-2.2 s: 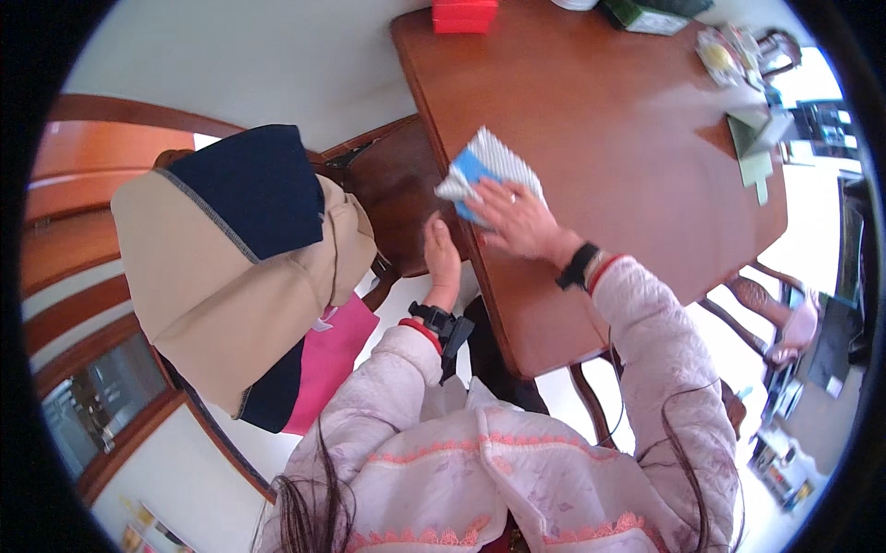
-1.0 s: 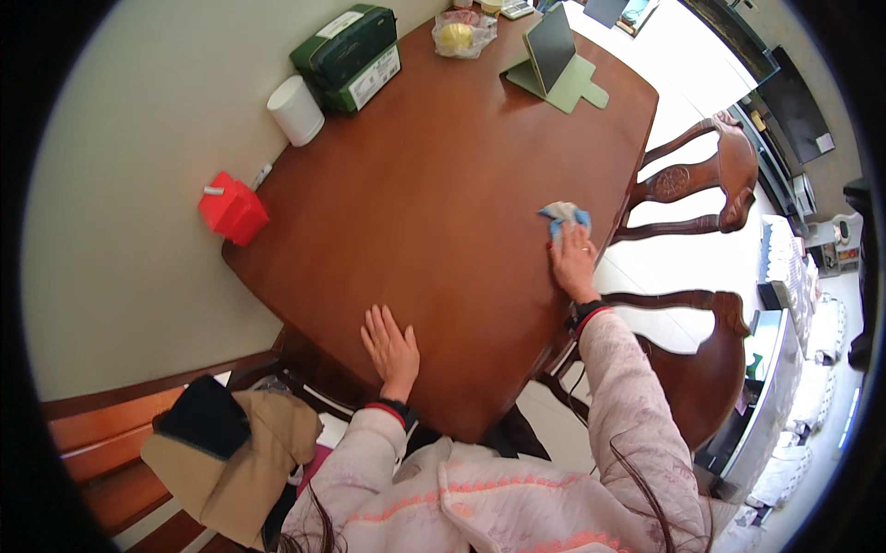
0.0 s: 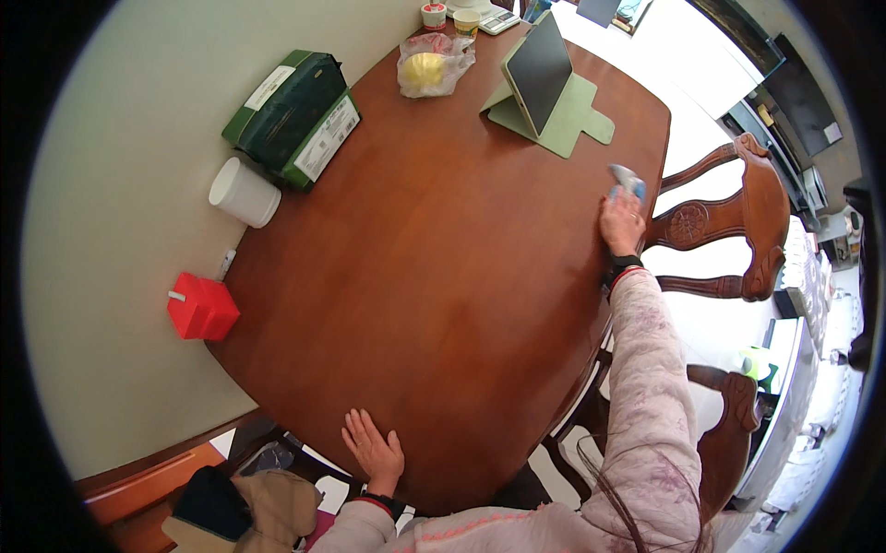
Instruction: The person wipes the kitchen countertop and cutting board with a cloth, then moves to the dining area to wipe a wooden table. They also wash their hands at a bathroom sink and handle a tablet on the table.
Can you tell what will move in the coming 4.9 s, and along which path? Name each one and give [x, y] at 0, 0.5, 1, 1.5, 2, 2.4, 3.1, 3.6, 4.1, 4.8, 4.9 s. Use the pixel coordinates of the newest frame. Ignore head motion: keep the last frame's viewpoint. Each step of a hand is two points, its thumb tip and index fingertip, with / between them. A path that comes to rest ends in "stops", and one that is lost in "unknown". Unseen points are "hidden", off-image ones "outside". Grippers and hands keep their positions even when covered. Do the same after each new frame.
blue and white cloth: [627, 184] [490, 388] [479, 515] outside [736, 544] [804, 381] [763, 157] [650, 123] [616, 188] [630, 103] [630, 103]
left hand: [392, 433]/[362, 411] [395, 410]/[363, 393] [474, 513]/[472, 495] [619, 547]/[621, 540] [736, 535]/[724, 540] [806, 389]/[813, 367] [796, 237]/[794, 227] [769, 193]/[768, 189] [761, 207]/[759, 206] [647, 152]/[641, 162] [639, 158]/[633, 168]
right hand: [595, 199]/[611, 186] [476, 430]/[484, 399] [474, 527]/[464, 513] outside/[627, 536] [737, 490]/[730, 482] [787, 378]/[790, 362] [767, 146]/[761, 146] [650, 115]/[635, 96] [618, 184]/[606, 190] [515, 46]/[509, 54] [515, 48]/[511, 56]

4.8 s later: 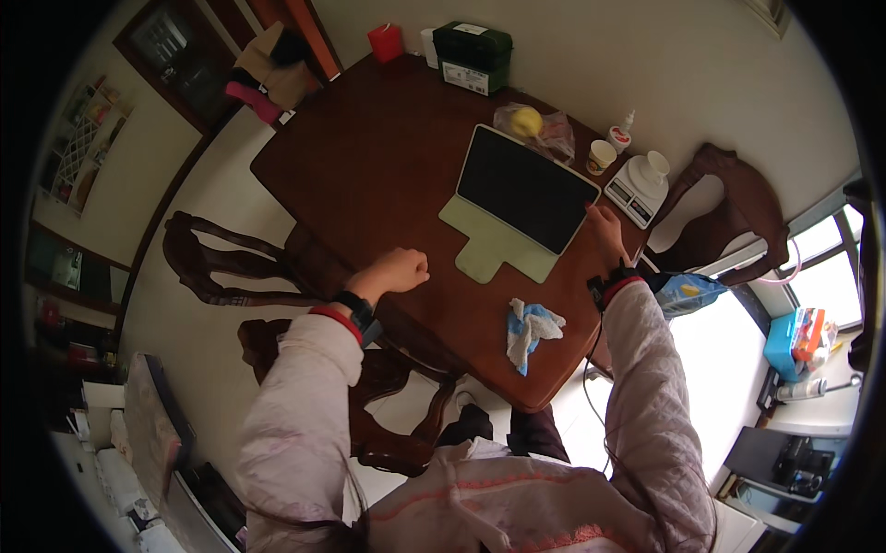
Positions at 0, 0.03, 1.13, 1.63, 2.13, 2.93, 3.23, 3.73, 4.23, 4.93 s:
tablet in light green case: [522, 198] [522, 198] [526, 234] [523, 230] [523, 239] [518, 265] [530, 245] [511, 211] [460, 198] [510, 280]
left hand: [426, 278]/[421, 276] [428, 277]/[423, 275] [462, 237]/[437, 213] [442, 229]/[442, 218] [416, 221]/[421, 195] [410, 237]/[421, 231] [402, 234]/[400, 229] [424, 281]/[428, 246] [375, 228]/[377, 201] [419, 329]/[445, 315]
right hand: [588, 206]/[585, 208] [586, 206]/[582, 209] [578, 276]/[577, 262] [602, 247]/[604, 237] [634, 231]/[622, 195] [624, 237]/[618, 223] [652, 228]/[642, 207] [638, 149]/[617, 146] [585, 274]/[546, 265] [600, 237]/[593, 210]

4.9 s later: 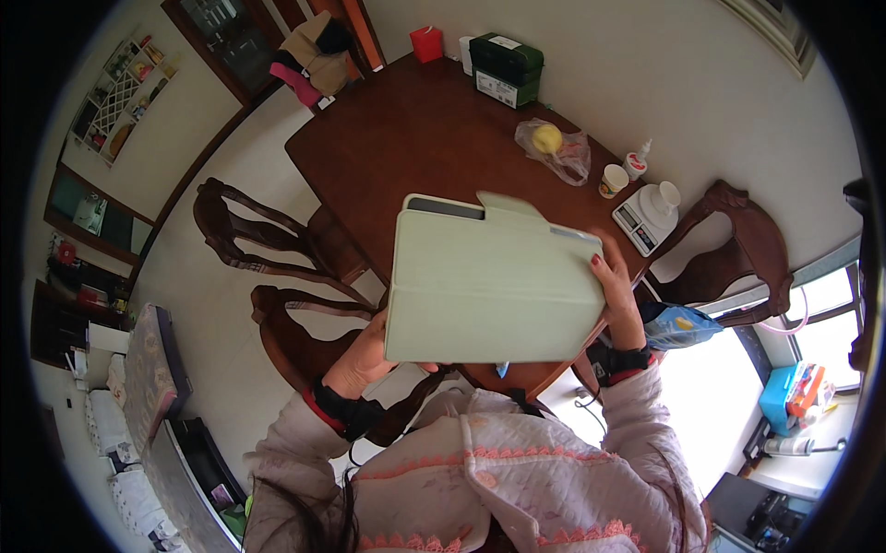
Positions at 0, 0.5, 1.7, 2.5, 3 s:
tablet in light green case: [494, 283] [468, 298] [435, 400] [235, 455] [161, 365]
left hand: [405, 313]/[432, 305] [405, 348]/[419, 313] [419, 451]/[420, 432] [218, 473]/[223, 459] [159, 394]/[168, 382]
right hand: [587, 257]/[588, 231] [568, 294]/[561, 287] [490, 387]/[481, 380] [265, 452]/[267, 445] [176, 354]/[181, 356]

